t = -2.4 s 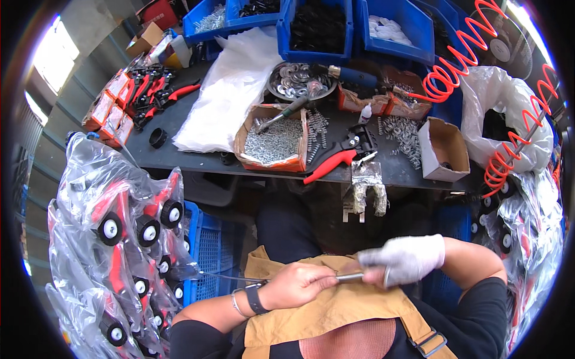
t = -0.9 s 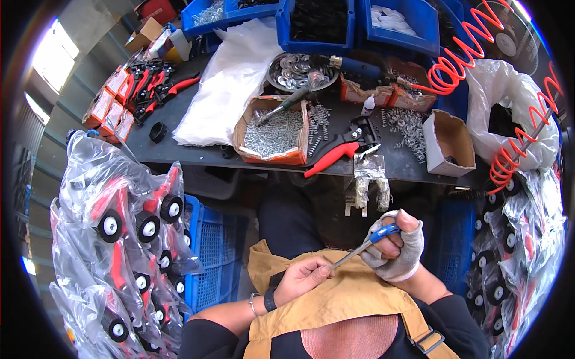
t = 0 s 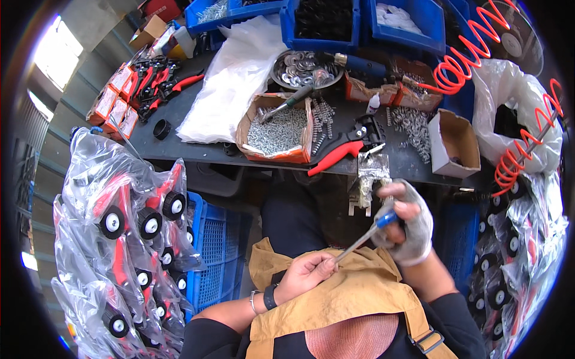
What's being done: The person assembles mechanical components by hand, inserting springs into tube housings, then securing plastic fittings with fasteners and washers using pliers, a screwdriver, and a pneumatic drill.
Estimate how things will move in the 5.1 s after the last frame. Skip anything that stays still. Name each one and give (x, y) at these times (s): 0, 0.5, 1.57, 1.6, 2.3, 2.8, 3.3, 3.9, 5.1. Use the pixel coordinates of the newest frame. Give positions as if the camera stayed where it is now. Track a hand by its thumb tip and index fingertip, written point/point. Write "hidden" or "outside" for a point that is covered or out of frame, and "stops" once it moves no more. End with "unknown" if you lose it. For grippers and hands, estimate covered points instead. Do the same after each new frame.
hooked metal rod: (338, 260) (348, 269) (343, 260) (342, 260) (202, 178) (215, 160) (210, 164) (230, 157) (406, 217)
curved blue plastic sleeve: (386, 219) hidden (400, 218) (402, 217) hidden hidden hidden hidden hidden
left hand: (331, 261)/(337, 266) (336, 272)/(342, 275) (330, 263)/(338, 269) (329, 261)/(337, 267) (223, 169)/(216, 160) (228, 158)/(231, 148) (226, 157)/(229, 152) (217, 171)/(227, 146) (279, 176)/(279, 161)
right hand: (405, 204)/(378, 196) (386, 234)/(371, 205) (405, 200)/(390, 165) (407, 198)/(391, 166) (322, 67)/(325, 62) (278, 88)/(274, 90) (285, 105)/(279, 92) (257, 131)/(258, 117) (404, 239)/(400, 197)

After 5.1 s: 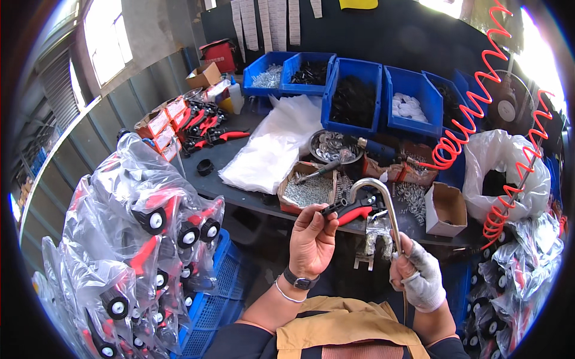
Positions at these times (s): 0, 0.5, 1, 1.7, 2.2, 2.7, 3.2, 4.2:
hooked metal rod: (398, 247) (394, 249) (393, 248) (391, 255) (383, 253) (385, 250) (399, 252) (416, 235)
black plastic sleeve: (333, 208) (339, 215) (354, 215) (370, 209) (374, 204) (378, 200) (381, 197) hidden
red and black caulking gun handle: (362, 207) (362, 207) (362, 207) (362, 207) (362, 207) (362, 207) (362, 207) (374, 196)
left hand: (315, 216)/(316, 206) (320, 221)/(325, 211) (349, 222)/(359, 215) (399, 232)/(377, 199) (385, 219)/(384, 206) (387, 230)/(388, 206) (365, 201)/(375, 205) (380, 202)/(376, 180)
right hand: (397, 262)/(394, 234) (393, 263)/(388, 238) (392, 257)/(389, 233) (388, 271)/(389, 248) (383, 265)/(381, 246) (387, 257)/(379, 241) (396, 254)/(389, 243) (443, 306)/(444, 292)

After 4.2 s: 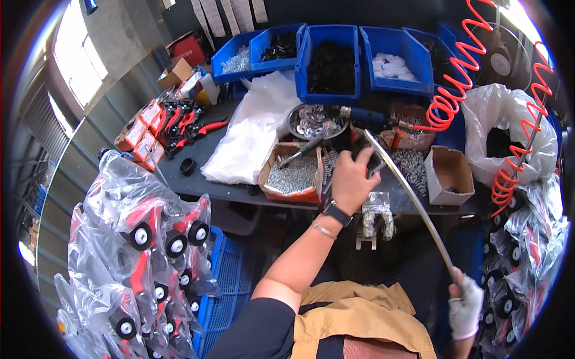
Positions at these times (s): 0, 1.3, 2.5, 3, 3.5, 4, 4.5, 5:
hooked metal rod: (420, 208) (351, 239) (357, 235) (412, 232) (443, 253) hidden hidden hidden
red and black caulking gun handle: (368, 169) (285, 184) (310, 175) (390, 133) (445, 160) (375, 243) (382, 248) (384, 249)
left hand: (375, 174)/(368, 151) (276, 209)/(297, 167) (332, 215)/(322, 175) (391, 176)/(401, 135) (431, 202)/(442, 189) (357, 296)/(385, 310) (390, 271)/(397, 266) (235, 177)/(230, 172)
right hand: (456, 288)/(456, 273) (404, 198)/(404, 198) (373, 118)/(373, 118) (459, 148)/(453, 128) (472, 182)/(492, 152) (404, 235)/(386, 233) (353, 187)/(347, 181) (363, 181)/(353, 173)

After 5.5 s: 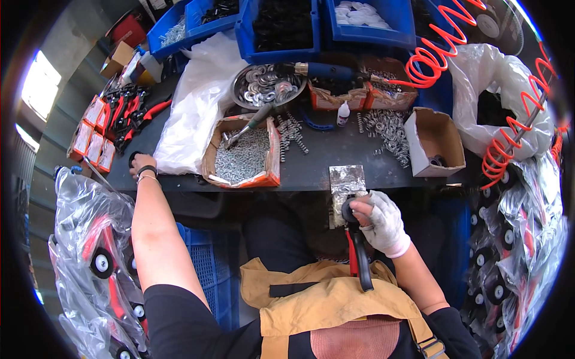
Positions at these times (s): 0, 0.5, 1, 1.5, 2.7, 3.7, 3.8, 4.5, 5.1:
round black cup housing: (136, 159) (153, 140) (333, 243) (357, 214) stops
small white glue bottle: (343, 114) (343, 114) (343, 114) (343, 114) (375, 149) (372, 207) (372, 207) (377, 211) (371, 167)
black plastic plunger disc: hidden hidden hidden hidden (274, 43) (345, 225) (345, 225) (344, 220) (340, 217)
left hand: (145, 156)/(138, 157) (158, 153)/(158, 154) (319, 234)/(340, 232) (359, 231)/(335, 202) (276, 34)/(267, 34) (350, 235)/(344, 214) (349, 234)/(343, 215) (354, 239)/(340, 203) (351, 236)/(335, 202)
right hand: (358, 211)/(353, 201) (437, 163)/(432, 158) (443, 155)/(440, 144) (369, 191)/(366, 185) (367, 160)/(375, 142) (385, 208)/(380, 203) (386, 209)/(380, 204) (390, 212)/(383, 207) (367, 179)/(374, 155)

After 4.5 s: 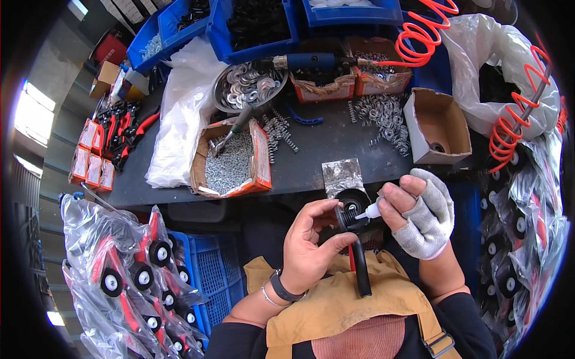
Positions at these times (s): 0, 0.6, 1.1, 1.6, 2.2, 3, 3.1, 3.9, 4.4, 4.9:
round black cup housing: (354, 206) (354, 206) (358, 206) (364, 213) (359, 205) stops
small white glue bottle: (373, 211) (368, 160) (332, 101) stops
black plastic plunger disc: (341, 218) (338, 215) hidden hidden (356, 208) hidden hidden hidden hidden hidden
blue pneumatic ratchet with coiled hose: (310, 61) (310, 61) (310, 61) (315, 64) (437, 226) (421, 214) (421, 214) (426, 210) (426, 231) (402, 238)
left hand: (353, 239)/(337, 201) (351, 235)/(333, 199) (355, 219)/(356, 191) (366, 205)/(366, 197) (368, 226)/(357, 191) (380, 218)/(348, 189) (380, 217)/(346, 191) (380, 226)/(338, 203) (381, 215)/(350, 201) (384, 220)/(352, 197)
right hand: (391, 209)/(382, 206) (366, 171)/(373, 145) (328, 108)/(341, 95) (288, 77)/(292, 53) (417, 241)/(416, 209) (402, 227)/(408, 199) (402, 229)/(408, 201) (409, 231)/(411, 206) (412, 242)/(421, 207) (389, 241)/(406, 217)

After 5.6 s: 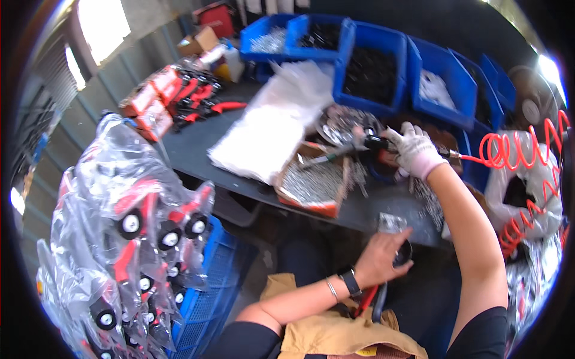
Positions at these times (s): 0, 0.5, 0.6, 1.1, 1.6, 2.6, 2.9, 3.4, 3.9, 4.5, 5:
blue pneumatic ratchet with coiled hose: (409, 148) (409, 135) stops
white plastic disc: hidden hidden hidden hidden hidden (325, 80) hidden hidden hidden (365, 270) (369, 272)
large metal washer: hidden hidden hidden hidden hidden hidden hidden hidden (388, 237) (381, 246) (385, 248)
left hand: (406, 261)/(408, 228) (403, 261)/(402, 230) (408, 262)/(410, 233) (394, 265)/(397, 235) (440, 105)/(438, 103) (332, 66)/(330, 62) (337, 143)/(340, 134) (341, 129)/(338, 126) (382, 233)/(386, 230) (374, 243)/(378, 241) (379, 246)/(383, 242)
right hand: (395, 157)/(387, 136) (421, 241)/(424, 244) (384, 272)/(382, 261) (362, 263)/(363, 255) (429, 167)/(428, 166) (401, 255)/(409, 251) (402, 251)/(407, 249) (398, 251)/(414, 248) (442, 259)/(416, 240) (409, 256)/(404, 248) (405, 255)/(407, 248)

